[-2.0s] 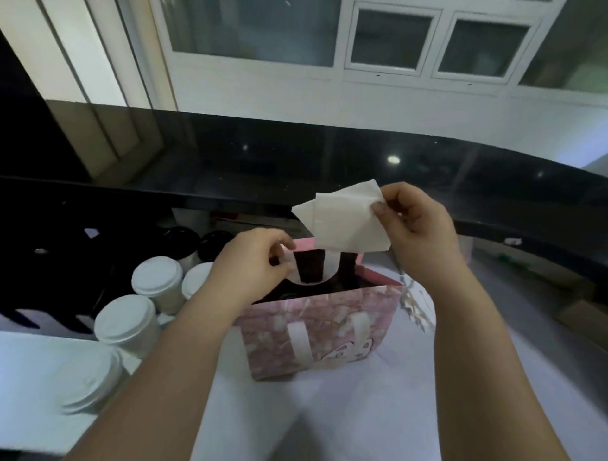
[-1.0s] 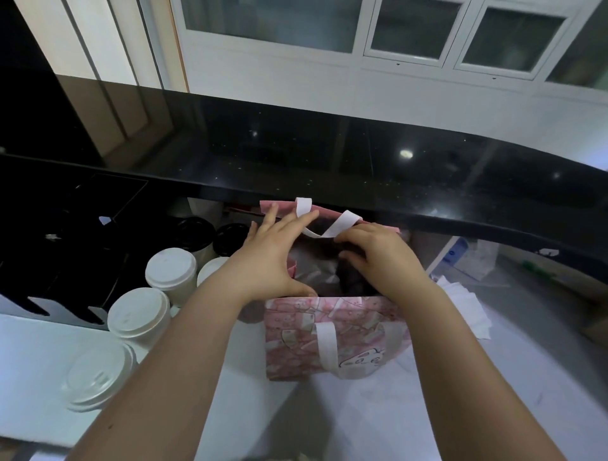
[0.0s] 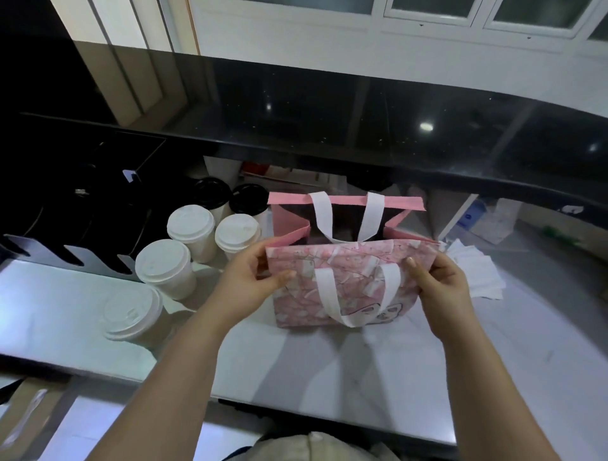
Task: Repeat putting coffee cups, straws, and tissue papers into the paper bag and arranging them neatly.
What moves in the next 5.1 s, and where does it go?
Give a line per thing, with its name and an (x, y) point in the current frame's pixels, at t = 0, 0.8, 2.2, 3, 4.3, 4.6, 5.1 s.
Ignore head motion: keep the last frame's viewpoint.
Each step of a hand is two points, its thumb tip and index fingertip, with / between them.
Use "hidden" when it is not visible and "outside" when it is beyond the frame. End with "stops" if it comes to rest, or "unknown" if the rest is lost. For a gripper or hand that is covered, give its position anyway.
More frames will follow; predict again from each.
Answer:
pink cat-print bag with white handles: (347, 271) (332, 291) (330, 294) (323, 295) (320, 300) (320, 298) (319, 291)
left hand: (297, 273)/(296, 236) (281, 261)/(288, 264) (267, 259)/(265, 248) (274, 248)/(272, 242) (284, 258)/(309, 252) (265, 249)/(290, 240) (259, 249)/(267, 244)
right hand: (406, 263)/(401, 251) (396, 275)/(408, 286) (405, 265)/(404, 250) (391, 255)/(400, 247) (363, 263)/(354, 262) (376, 260)/(372, 264) (397, 258)/(391, 257)

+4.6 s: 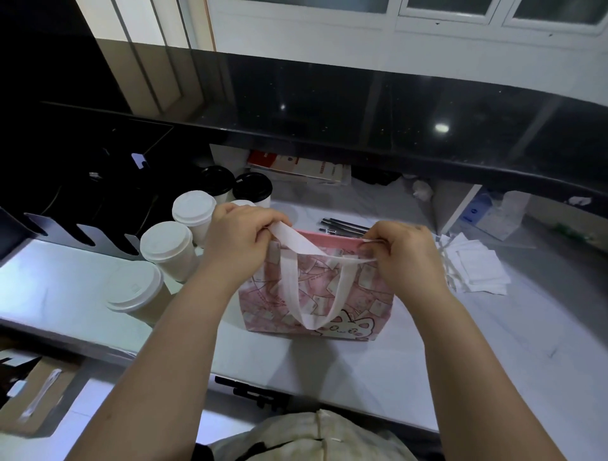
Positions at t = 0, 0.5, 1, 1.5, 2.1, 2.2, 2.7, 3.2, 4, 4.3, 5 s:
pink cat-print bag with white handles: (318, 285) (317, 282) (336, 271) (348, 263) (348, 257) (349, 252) (353, 253) (522, 240) hidden hidden hidden
left hand: (260, 228)/(284, 220) (255, 228)/(263, 223) (262, 216)/(266, 209) (290, 289)/(286, 280) (288, 282)/(284, 284) (289, 278)/(282, 280) (290, 275)/(285, 267) (414, 232)/(413, 225) unknown
right hand: (370, 243)/(365, 246) (392, 243)/(385, 240) (420, 235)/(414, 231) (399, 295)/(407, 279) (395, 303)/(401, 300) (397, 299)/(404, 298) (411, 308)/(421, 306) outside unknown

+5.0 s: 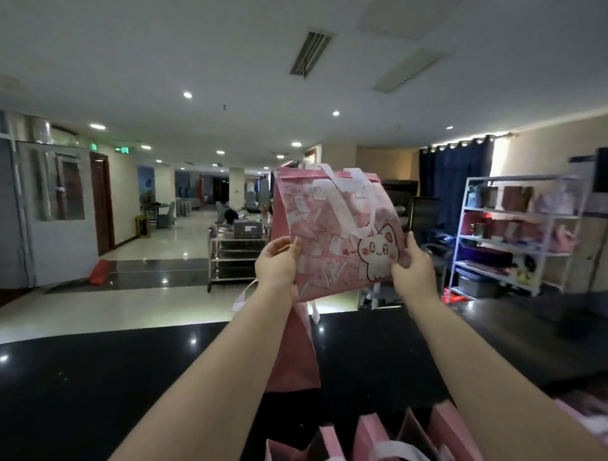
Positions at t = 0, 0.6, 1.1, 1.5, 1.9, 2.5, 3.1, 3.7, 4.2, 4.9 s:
pink cat-print bag with white handles: (337, 233) (375, 307) (377, 326) (350, 332) (336, 327) (339, 322) (341, 325) (341, 325) (341, 325) hidden
pink cat-print bag with white handles: (302, 450) (302, 450) (302, 450) (302, 450) (302, 450) (302, 450) (302, 450) outside outside hidden
left hand: (303, 239)/(296, 241) (398, 326)/(398, 327) (372, 356)/(358, 337) (350, 366)/(348, 364) (329, 363)/(324, 360) (334, 359)/(324, 354) (320, 413)/(313, 387) outside outside unknown
right hand: (387, 258)/(402, 229) (410, 362)/(400, 311) (407, 367)/(402, 327) (390, 371)/(385, 351) (372, 364)/(370, 351) (375, 352)/(374, 334) (345, 406)/(331, 389) (307, 460)/(306, 445) outside unknown

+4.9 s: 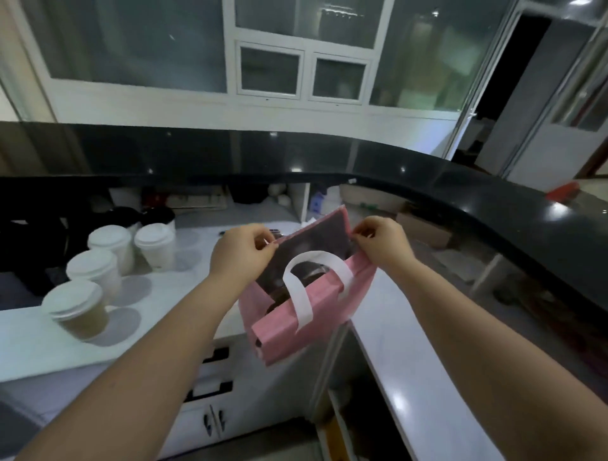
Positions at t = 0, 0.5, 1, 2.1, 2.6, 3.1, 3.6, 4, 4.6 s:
pink cat-print bag with white handles: (306, 290) (247, 260) (226, 263) (251, 247) (260, 251) (242, 246) stops
left hand: (275, 243)/(274, 243) (198, 214)/(196, 214) (173, 219)/(171, 222) (223, 200)/(222, 200) (228, 188)/(225, 190) (190, 207)/(186, 219) (160, 216)/(156, 209) (82, 258)/(77, 250) (5, 307)/(11, 293)
right hand: (355, 235)/(352, 235) (279, 199)/(273, 201) (204, 212)/(202, 211) (268, 248)/(247, 229) (285, 243)/(274, 237) (286, 215)/(285, 211) (216, 200)/(207, 186) (119, 229)/(108, 214) (61, 324)/(34, 298)

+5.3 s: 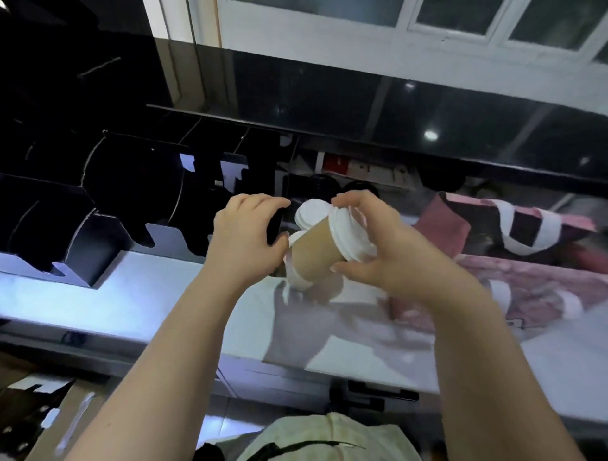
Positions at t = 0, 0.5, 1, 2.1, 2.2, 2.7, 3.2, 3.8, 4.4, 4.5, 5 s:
pink cat-print bag with white handles: (499, 271) (499, 271) (492, 279) (501, 285) (499, 286) (492, 282) (489, 274) (484, 278) (469, 272) stops
brown coffee cup with white lid: (330, 242) (568, 186) (576, 217) (453, 262) (445, 266) (428, 280) (435, 258) (421, 285) (433, 270) stops
left hand: (284, 234)/(286, 202) (464, 197)/(466, 166) (496, 259)/(491, 195) (512, 328)/(519, 212) (513, 324)/(518, 210) (503, 318)/(500, 207) (498, 309)/(507, 204) (496, 311)/(499, 205) (482, 229)/(471, 186) (461, 216)/(452, 185) (295, 261)/(284, 240)
right hand: (332, 270)/(330, 205) (562, 202)/outside (578, 231)/outside (474, 264)/(473, 211) (456, 273)/(460, 215) (441, 293)/(434, 248) (451, 271)/(447, 227) (442, 298)/(429, 253) (501, 256)/(479, 240) (514, 233)/(505, 232) (333, 249)/(323, 223)

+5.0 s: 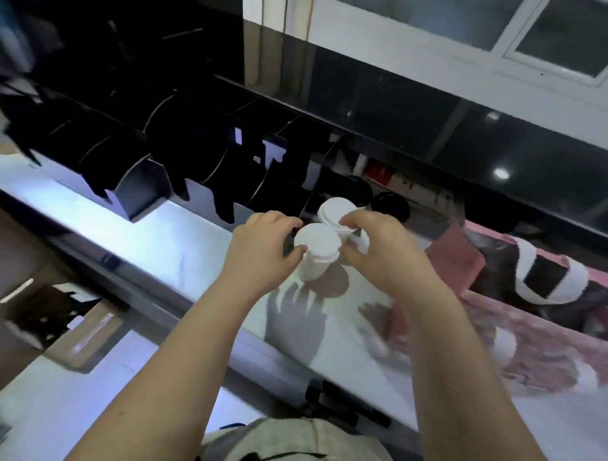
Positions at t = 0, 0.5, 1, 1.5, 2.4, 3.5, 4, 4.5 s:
pink cat-print bag with white handles: (508, 314) (508, 314) (508, 314) (508, 314) (501, 315) (516, 324) (508, 327) (521, 324)
white coffee cup with white lid: (316, 250) (304, 252) (313, 251) (494, 172) outside (550, 345) (547, 346) (582, 361)
left hand: (303, 246)/(300, 223) (258, 250)/(258, 228) (284, 242)/(288, 220) (432, 169)/(451, 141) (535, 332)/(569, 250) (559, 378)/(593, 281) (545, 375)/(587, 284) (568, 347)/(604, 274)
right hand: (342, 245)/(341, 217) (303, 263)/(306, 219) (305, 266)/(318, 222) (476, 196)/(536, 123) (602, 318)/outside (520, 345)/(515, 299) (506, 332)/(503, 292) (527, 327)/(531, 283)

